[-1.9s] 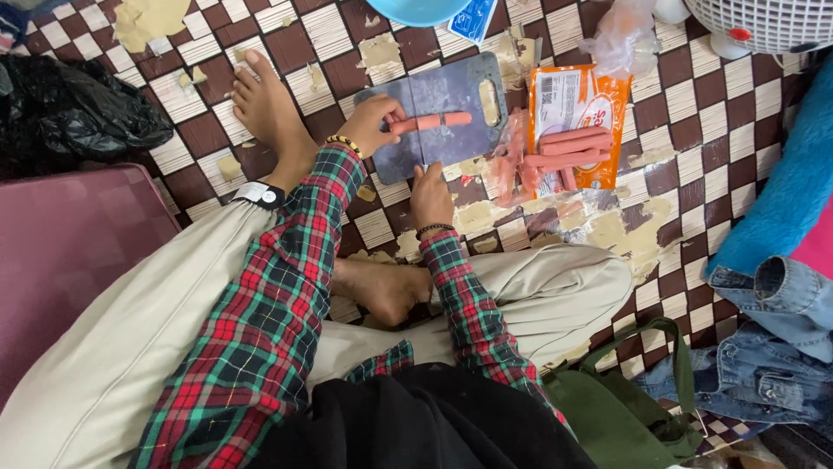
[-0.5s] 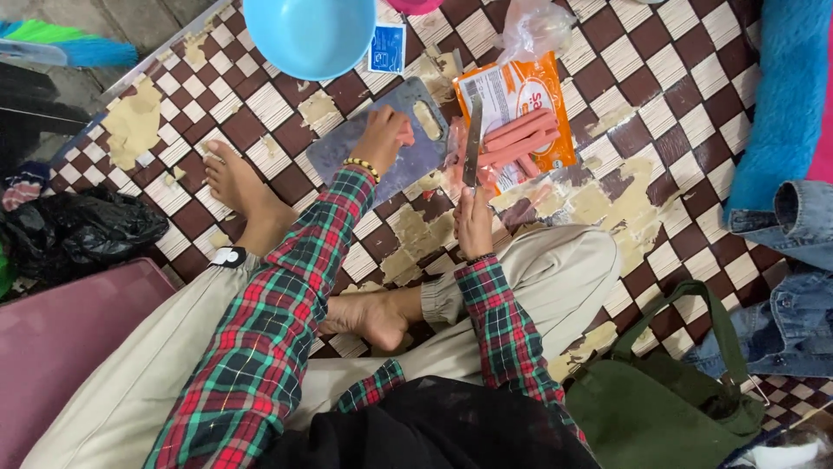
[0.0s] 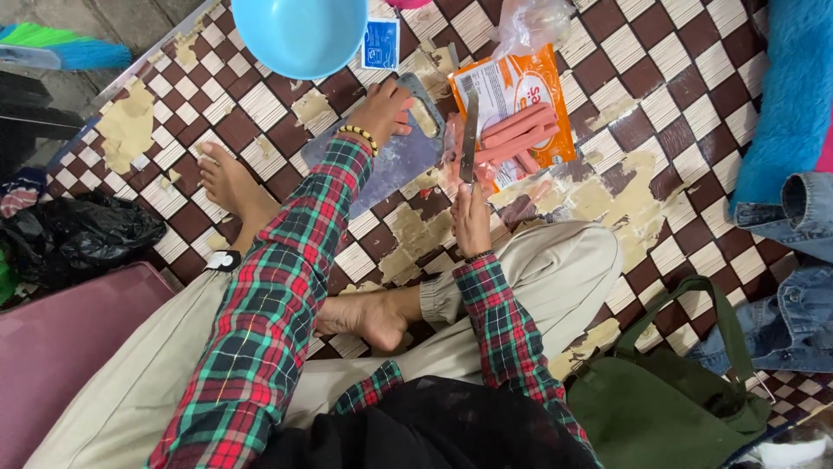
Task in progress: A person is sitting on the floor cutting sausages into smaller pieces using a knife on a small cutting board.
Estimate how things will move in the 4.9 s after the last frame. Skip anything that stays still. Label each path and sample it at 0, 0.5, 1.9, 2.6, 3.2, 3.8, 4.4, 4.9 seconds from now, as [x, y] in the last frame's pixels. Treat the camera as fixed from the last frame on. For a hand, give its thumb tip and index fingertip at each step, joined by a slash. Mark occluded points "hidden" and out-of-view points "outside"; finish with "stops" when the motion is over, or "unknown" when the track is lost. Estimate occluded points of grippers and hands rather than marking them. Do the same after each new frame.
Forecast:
kitchen knife: [469, 141] [472, 140] [629, 160] [459, 152] [404, 165] [402, 162] [398, 146] [379, 161]
pink sausage: [402, 122] hidden [322, 38] stops
pink sausage: hidden hidden [521, 128] [394, 143] [380, 154] [376, 151] [379, 148] [386, 152]
left hand: [391, 123]/[408, 98] [390, 150]/[406, 120] [500, 147]/[501, 127] [372, 159]/[368, 151] [359, 170]/[356, 160] stops
right hand: [464, 186]/[457, 194] [467, 187]/[458, 192] [598, 193]/[572, 193] [459, 187]/[468, 191] [409, 192]/[426, 195] [406, 191]/[423, 194] [405, 183]/[422, 184] [388, 194]/[404, 198]

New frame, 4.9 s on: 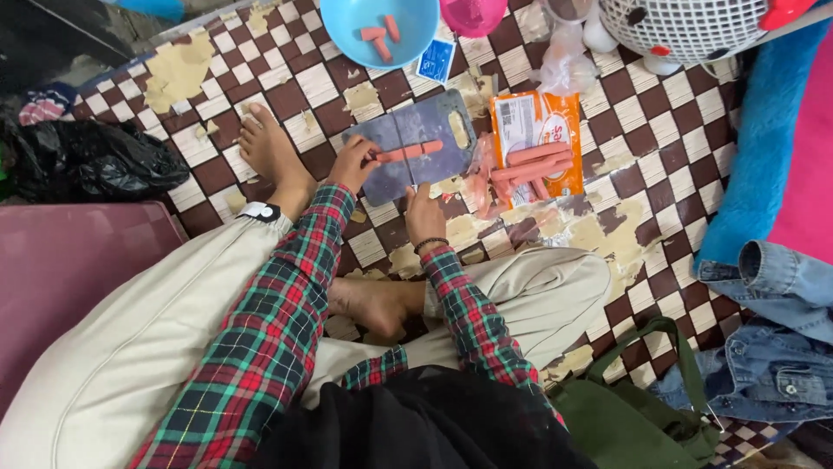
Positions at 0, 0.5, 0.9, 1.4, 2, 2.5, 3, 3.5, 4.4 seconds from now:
kitchen knife: [405, 156] [407, 156] [403, 158] [404, 155] [482, 164] [488, 167] [571, 181] [583, 185] [435, 174]
pink sausage: [409, 152] [412, 147] [412, 145] [408, 147] [435, 156] [420, 84] [402, 43] [402, 43] hidden
pink sausage: hidden hidden hidden hidden hidden hidden hidden [531, 164] [412, 160]
left hand: [379, 162]/[377, 151] [258, 90]/[252, 112] [385, 161]/[379, 148] [379, 162]/[378, 149] [438, 161]/[433, 152] [426, 94]/[430, 80] [485, 134]/[485, 123] [500, 183]/[505, 165] [397, 184]/[391, 161]
right hand: [408, 188]/[419, 196] [407, 186]/[420, 194] [402, 185]/[417, 192] [410, 187]/[419, 194] [477, 200]/[470, 214] [482, 201]/[477, 199] [544, 206]/[521, 209] [561, 210]/[538, 213] [438, 202]/[451, 209]

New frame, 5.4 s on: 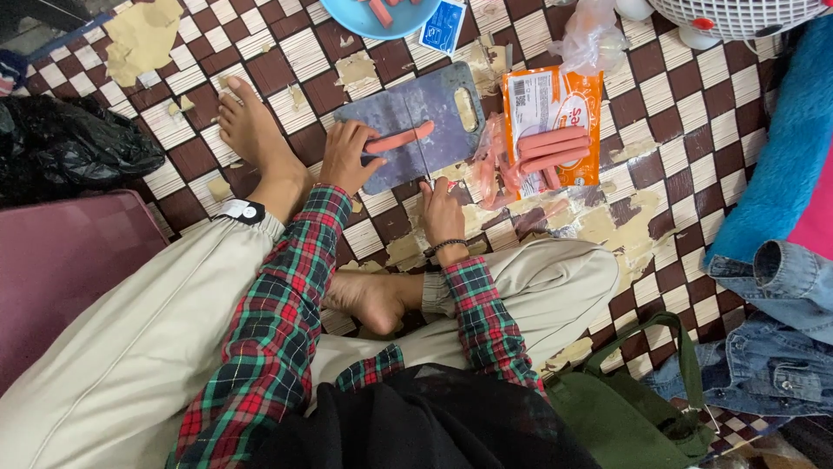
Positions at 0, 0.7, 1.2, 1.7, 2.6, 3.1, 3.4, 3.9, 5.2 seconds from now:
kitchen knife: [422, 152] [408, 147] [395, 155] [392, 156] [479, 150] [489, 167] [492, 167] [554, 175] [439, 169]
pink sausage: [398, 138] [392, 139] [398, 139] [395, 138] [415, 140] [434, 148] [423, 55] [402, 21] hidden
left hand: [290, 110]/[276, 109] [374, 162]/[368, 145] [238, 80]/[232, 92] [333, 135]/[319, 125] [409, 151]/[406, 136] [424, 154]/[433, 145] [423, 65]/[429, 47] [489, 93]/[493, 87] [396, 176]/[392, 150]
right hand: [423, 183]/[434, 193] [412, 184]/[429, 186] [402, 190]/[417, 193] [393, 188]/[413, 189] [467, 192]/[468, 198] [486, 208]/[480, 220] [490, 208]/[483, 211] [535, 207]/[525, 189] [441, 203]/[453, 206]

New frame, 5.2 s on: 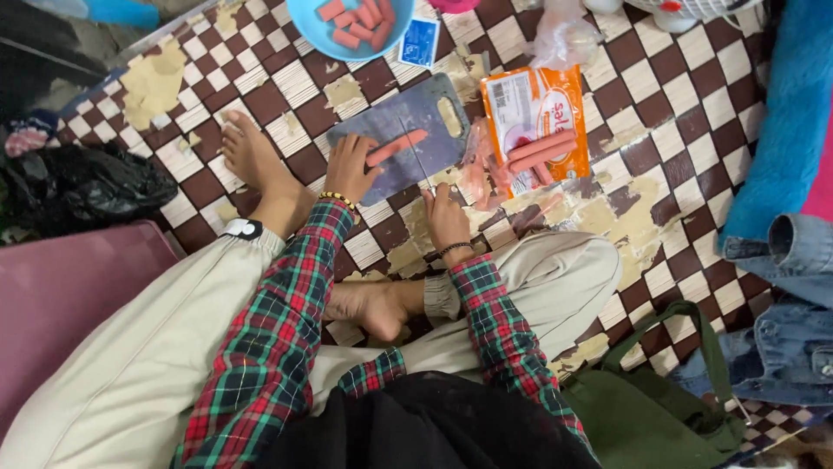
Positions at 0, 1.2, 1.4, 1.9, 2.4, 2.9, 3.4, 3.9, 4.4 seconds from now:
kitchen knife: [419, 162] [405, 150] [408, 152] [390, 160] [390, 159] [415, 148] [466, 160] [475, 161] [480, 146]
pink sausage: [396, 146] [389, 144] [391, 145] [391, 140] [391, 139] [402, 136] [407, 132] [409, 129] outside
left hand: [381, 174]/[374, 148] [370, 168]/[367, 151] [336, 155]/[323, 144] [330, 152]/[319, 141] [374, 166]/[365, 147] [380, 153]/[374, 140] [414, 141]/[410, 129] [423, 136]/[415, 124] [378, 13]/outside
right hand: [424, 193]/[438, 197] [412, 187]/[427, 191] [416, 185]/[431, 191] [400, 193]/[416, 198] [397, 193]/[413, 196] [419, 187]/[431, 193] [466, 196]/[466, 201] [476, 191]/[475, 198] [476, 184]/[476, 189]

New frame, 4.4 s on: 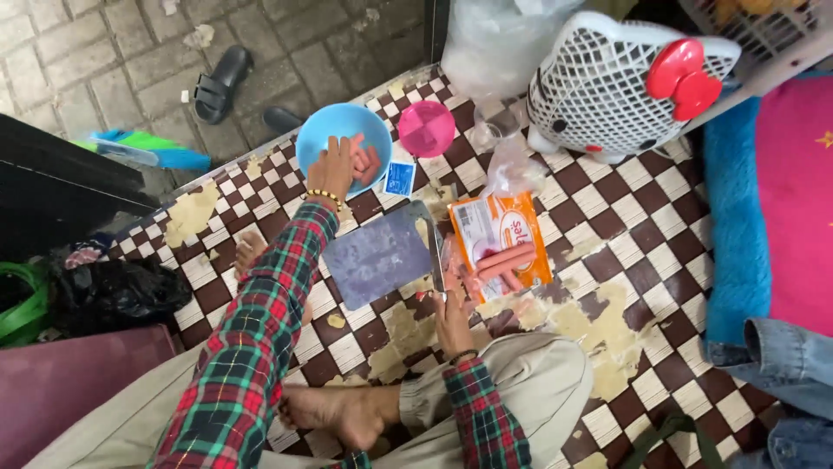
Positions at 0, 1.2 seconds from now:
kitchen knife: [436, 261] [574, 273]
pink sausage: [354, 147] [338, 155]
left hand: [354, 163]/[345, 144] [474, 266]/[472, 252]
right hand: [433, 294]/[437, 298] [548, 301]/[527, 305]

